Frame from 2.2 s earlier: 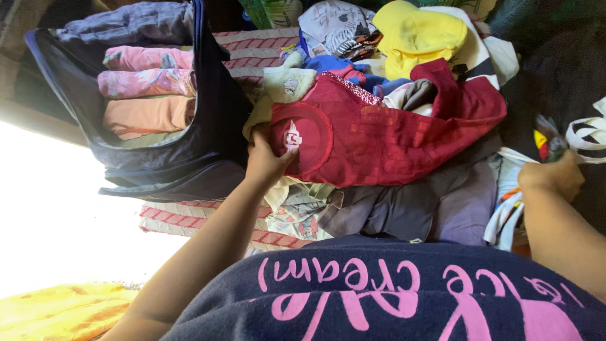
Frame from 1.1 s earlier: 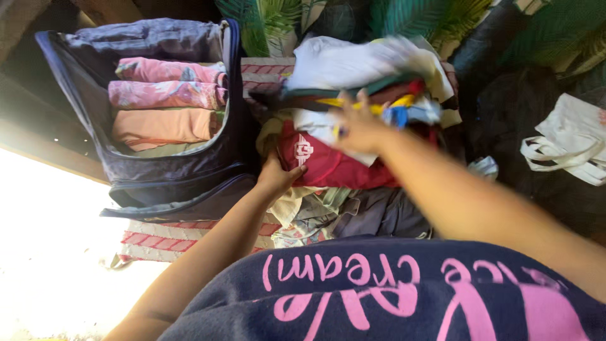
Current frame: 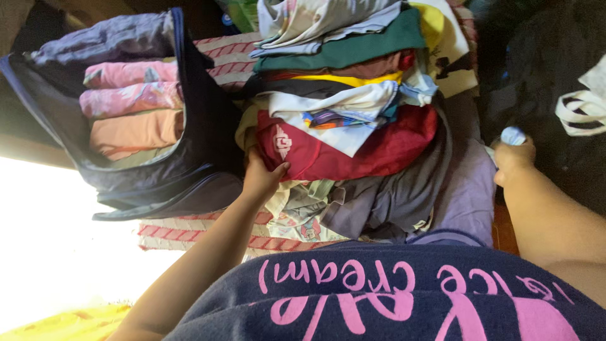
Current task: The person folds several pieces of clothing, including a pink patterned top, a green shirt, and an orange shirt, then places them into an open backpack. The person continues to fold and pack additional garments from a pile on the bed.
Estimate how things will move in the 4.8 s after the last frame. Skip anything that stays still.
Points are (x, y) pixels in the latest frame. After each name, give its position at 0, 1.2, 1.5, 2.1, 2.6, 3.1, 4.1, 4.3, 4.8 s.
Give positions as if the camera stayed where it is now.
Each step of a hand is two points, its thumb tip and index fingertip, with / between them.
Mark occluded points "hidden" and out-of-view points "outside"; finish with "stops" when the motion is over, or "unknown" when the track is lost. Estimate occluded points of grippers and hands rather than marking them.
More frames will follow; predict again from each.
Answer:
dark red shirt: (350, 152) (349, 145) (346, 145) (351, 145) (355, 146) (395, 139) (409, 112) (417, 77) (467, 10)
black, white and blue clothing: (516, 118) outside (334, 43) stops
left hand: (288, 164)/(259, 145) (284, 159)/(273, 151) (287, 153)/(275, 151) (292, 159)/(266, 150) (293, 152)/(270, 141) (282, 152)/(281, 153) outside/(412, 3) outside outside
right hand: (494, 143)/(509, 133) outside (350, 113)/(357, 67) (422, 122)/(451, 112) (425, 127)/(428, 123) (491, 126)/(473, 100) (462, 50)/(446, 24) outside outside

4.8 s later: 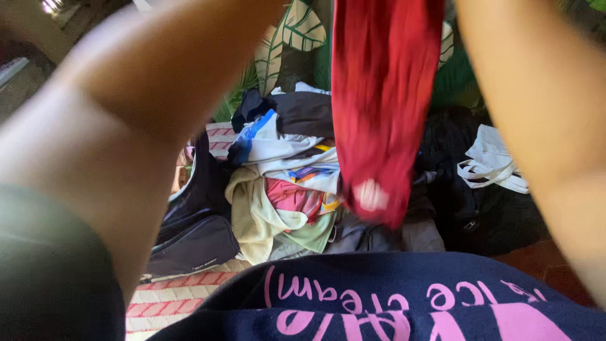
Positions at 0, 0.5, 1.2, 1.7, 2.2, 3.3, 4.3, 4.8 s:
dark red shirt: (383, 104) (381, 39) (328, 119) (328, 128) (325, 145) (330, 147) (334, 151) (335, 143)
left hand: (357, 30)/(371, 24) (329, 102)/(347, 100) (301, 122)/(314, 127) (302, 169)/(307, 150) (296, 192)/(296, 185) (301, 189)/(305, 178) (307, 200)/(311, 174) (322, 183)/(319, 175)

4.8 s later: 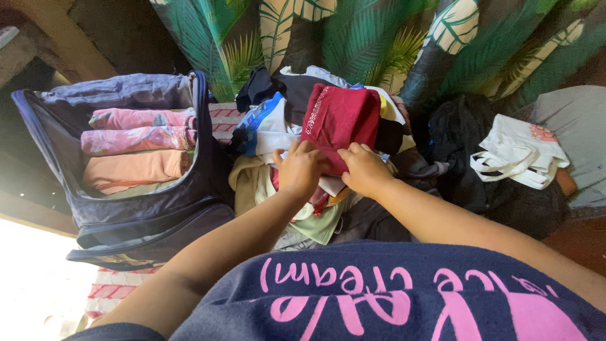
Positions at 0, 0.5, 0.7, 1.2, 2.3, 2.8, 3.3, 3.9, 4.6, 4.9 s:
dark red shirt: (341, 125) (342, 125) (327, 135) (320, 148) (309, 176) (270, 146) (180, 153) (139, 152) (110, 159) (110, 159)
navy blue backpack: (128, 173) (128, 173) (128, 173) (128, 173) (128, 173) (128, 173) (128, 173) (149, 165) (152, 164) (148, 160)
left hand: (326, 168)/(324, 159) (320, 189)/(331, 183) (296, 161)/(316, 158) (284, 164)/(324, 153) (264, 161)/(307, 145) (239, 155)/(276, 144) (111, 125)/(128, 88) (66, 143)/(12, 107) (61, 143)/(13, 117) (89, 133)/(51, 100)
right hand: (346, 174)/(341, 150) (345, 156)/(344, 139) (327, 164)/(326, 148) (318, 158)/(320, 151) (304, 151)/(303, 160) (260, 160)/(285, 145) (177, 114)/(162, 126) (97, 130)/(116, 127) (87, 117)/(107, 114) (245, 103)/(251, 108)

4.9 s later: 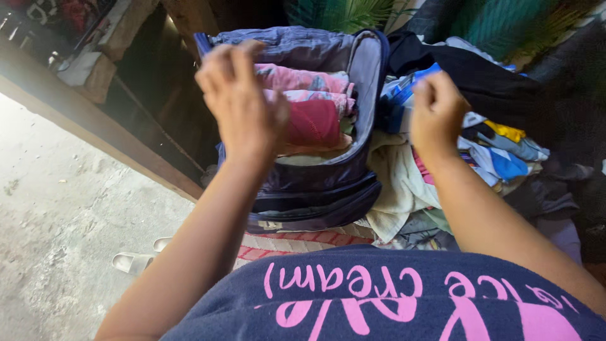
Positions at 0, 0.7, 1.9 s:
dark red shirt: (308, 123) (269, 125) (311, 116)
bright pink garment: (422, 169) (422, 169) (483, 161)
left hand: (274, 98)/(260, 59) (336, 140)/(330, 109) (457, 192)/(427, 165)
right hand: (421, 85)/(423, 91) (462, 184)/(458, 189) (492, 148)/(498, 158)

